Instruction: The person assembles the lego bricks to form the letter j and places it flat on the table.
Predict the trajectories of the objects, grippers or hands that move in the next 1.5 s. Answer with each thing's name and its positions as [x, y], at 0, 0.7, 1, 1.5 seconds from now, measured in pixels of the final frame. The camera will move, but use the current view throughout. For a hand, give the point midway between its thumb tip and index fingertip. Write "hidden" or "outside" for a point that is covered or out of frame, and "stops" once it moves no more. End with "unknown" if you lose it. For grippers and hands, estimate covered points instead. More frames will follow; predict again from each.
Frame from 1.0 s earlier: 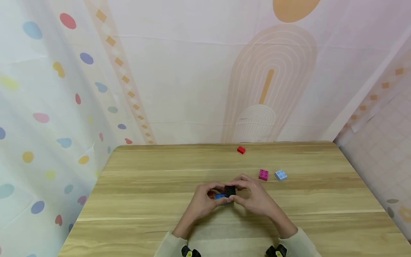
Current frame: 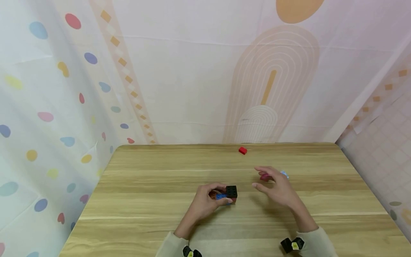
right hand: [243, 175] [254, 171] [255, 173] [255, 175]

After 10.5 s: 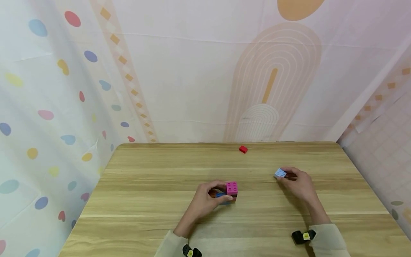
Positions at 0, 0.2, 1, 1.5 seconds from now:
light blue square lego brick: [280, 173] [278, 173] [269, 175] [262, 176]
right hand: [269, 173] [267, 173] [258, 173] [252, 176]

